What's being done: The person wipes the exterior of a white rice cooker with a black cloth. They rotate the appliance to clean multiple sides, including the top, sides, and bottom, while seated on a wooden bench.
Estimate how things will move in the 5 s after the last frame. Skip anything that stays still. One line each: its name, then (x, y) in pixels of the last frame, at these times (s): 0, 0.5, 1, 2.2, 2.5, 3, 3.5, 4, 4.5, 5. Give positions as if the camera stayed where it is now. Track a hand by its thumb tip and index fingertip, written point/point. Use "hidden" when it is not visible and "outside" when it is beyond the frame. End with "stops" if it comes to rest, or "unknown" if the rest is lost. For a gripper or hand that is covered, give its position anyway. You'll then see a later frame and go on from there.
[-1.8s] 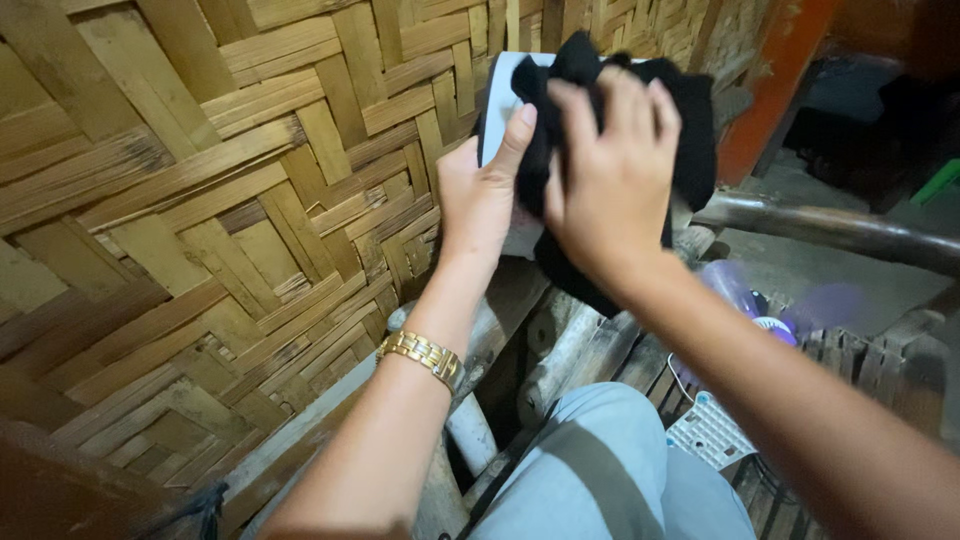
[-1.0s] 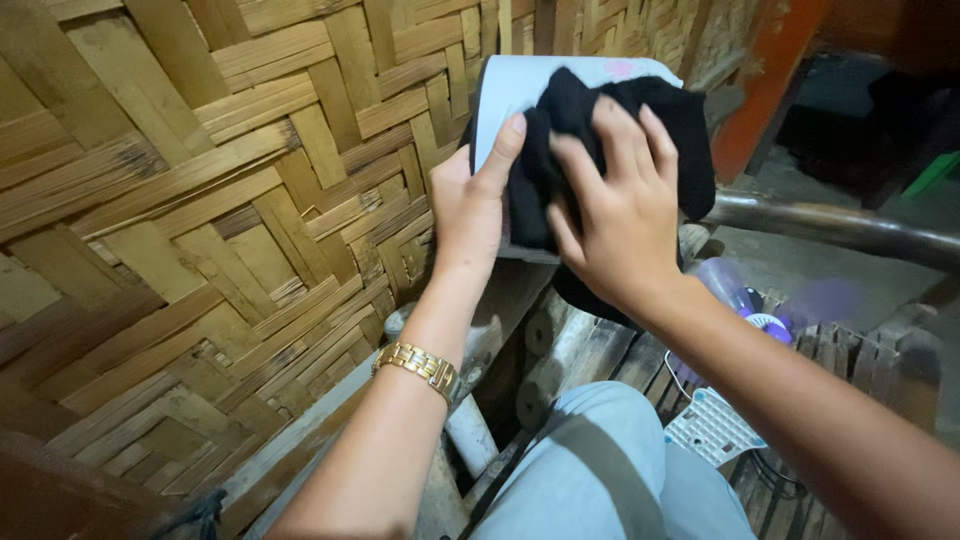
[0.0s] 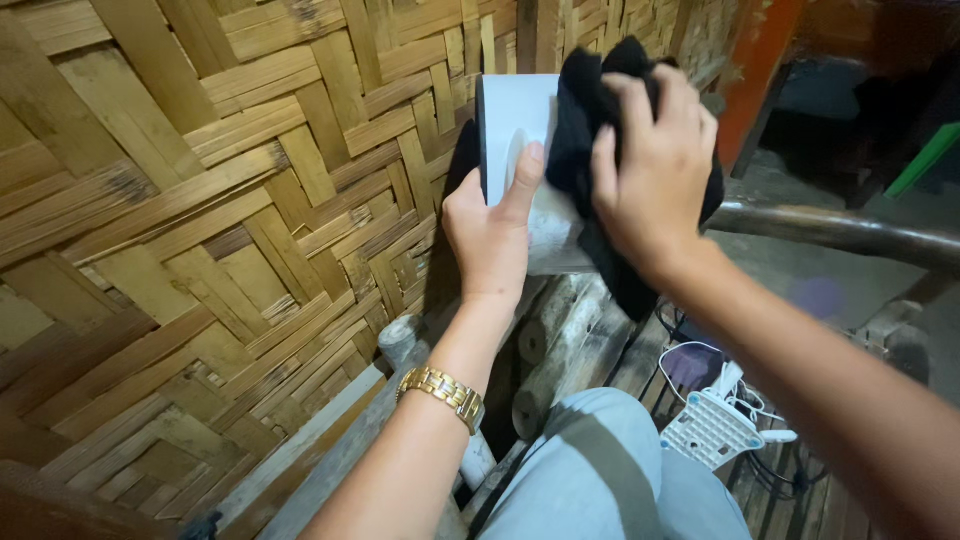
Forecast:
white floral rice cooker: (570, 168) (587, 169) (598, 176) (557, 183) (541, 182) (544, 180) (553, 186) (559, 182) (564, 183) (567, 177)
black cloth: (630, 158) (610, 246) (634, 199) (619, 162) (607, 162) (636, 151) (624, 186) (619, 196) (618, 184) (629, 172)
left hand: (535, 150)/(531, 173) (552, 143)/(540, 161) (543, 83)/(552, 129) (521, 110)/(550, 147) (516, 155)/(550, 156) (564, 178)/(544, 238) (557, 159)/(581, 202) (555, 147)/(590, 168) (563, 138)/(593, 166) (559, 120)/(579, 163)
right hand: (604, 132)/(616, 85) (567, 297)/(547, 246) (573, 213)/(587, 133) (588, 117)/(596, 73) (583, 115)/(585, 77) (642, 113)/(665, 68) (595, 189)/(613, 127) (611, 220)/(609, 147) (580, 211)/(613, 137) (595, 196)/(615, 118)

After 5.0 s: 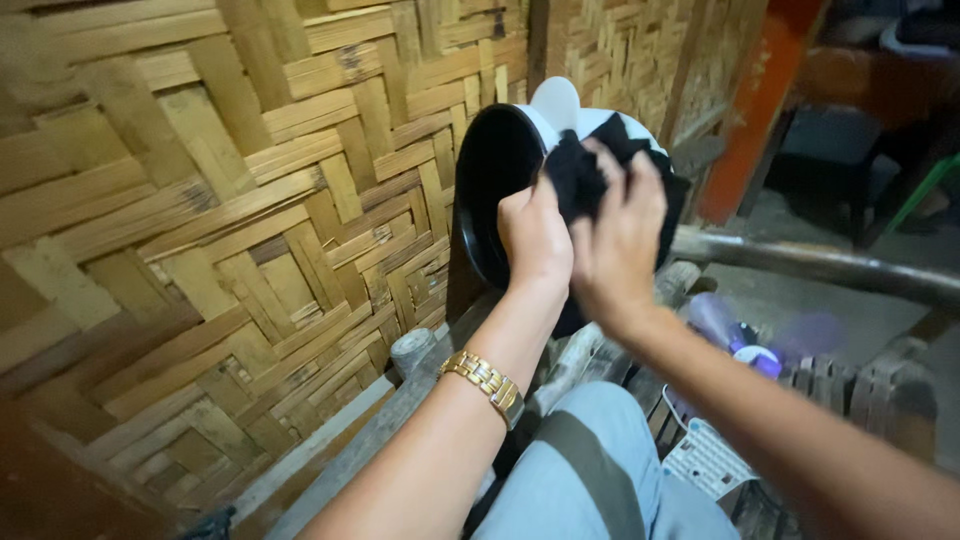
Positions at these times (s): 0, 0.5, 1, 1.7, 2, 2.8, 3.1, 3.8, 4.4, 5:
black cloth: (612, 198) (625, 192) (642, 198) (627, 217) (610, 215) (634, 201) (609, 195) (625, 214) (619, 207) (605, 199)
left hand: (555, 153)/(571, 190) (556, 158)/(570, 195) (565, 159)/(569, 213) (560, 159)/(575, 198) (559, 158)/(576, 194) (566, 149)/(578, 183) (564, 153)/(580, 186) (566, 149)/(578, 193) (569, 151)/(589, 178) (562, 155)/(580, 188)
right hand: (584, 217)/(600, 153) (613, 190)/(645, 148) (658, 199)/(693, 155) (620, 216)/(648, 162) (576, 244)/(596, 181) (634, 222)/(659, 155) (581, 215)/(608, 159) (613, 229)/(617, 169) (570, 225)/(600, 167) (575, 221)/(604, 167)

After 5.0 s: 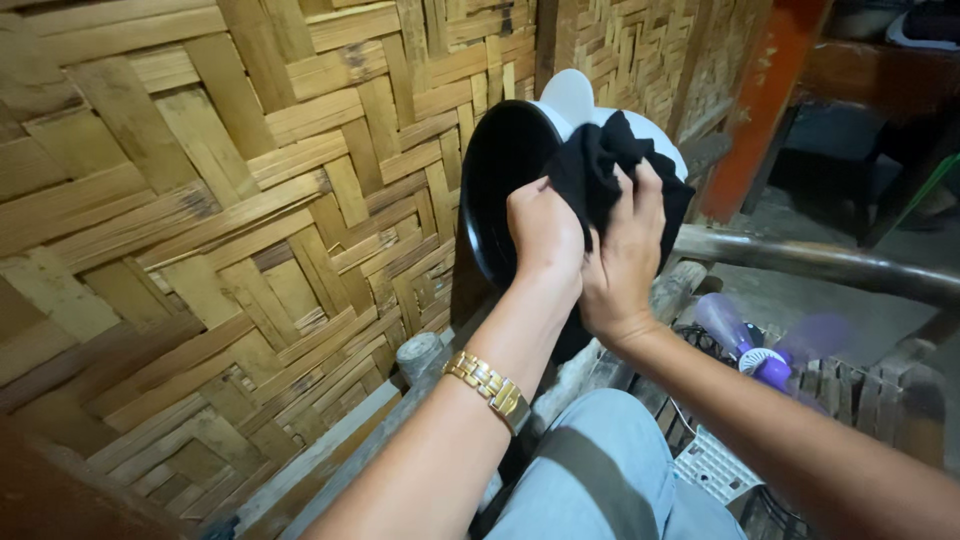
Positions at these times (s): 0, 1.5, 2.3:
black cloth: (615, 198) (646, 192) (631, 199)
right hand: (584, 222)/(614, 164) (653, 192)/(688, 140) (628, 203)/(653, 138)

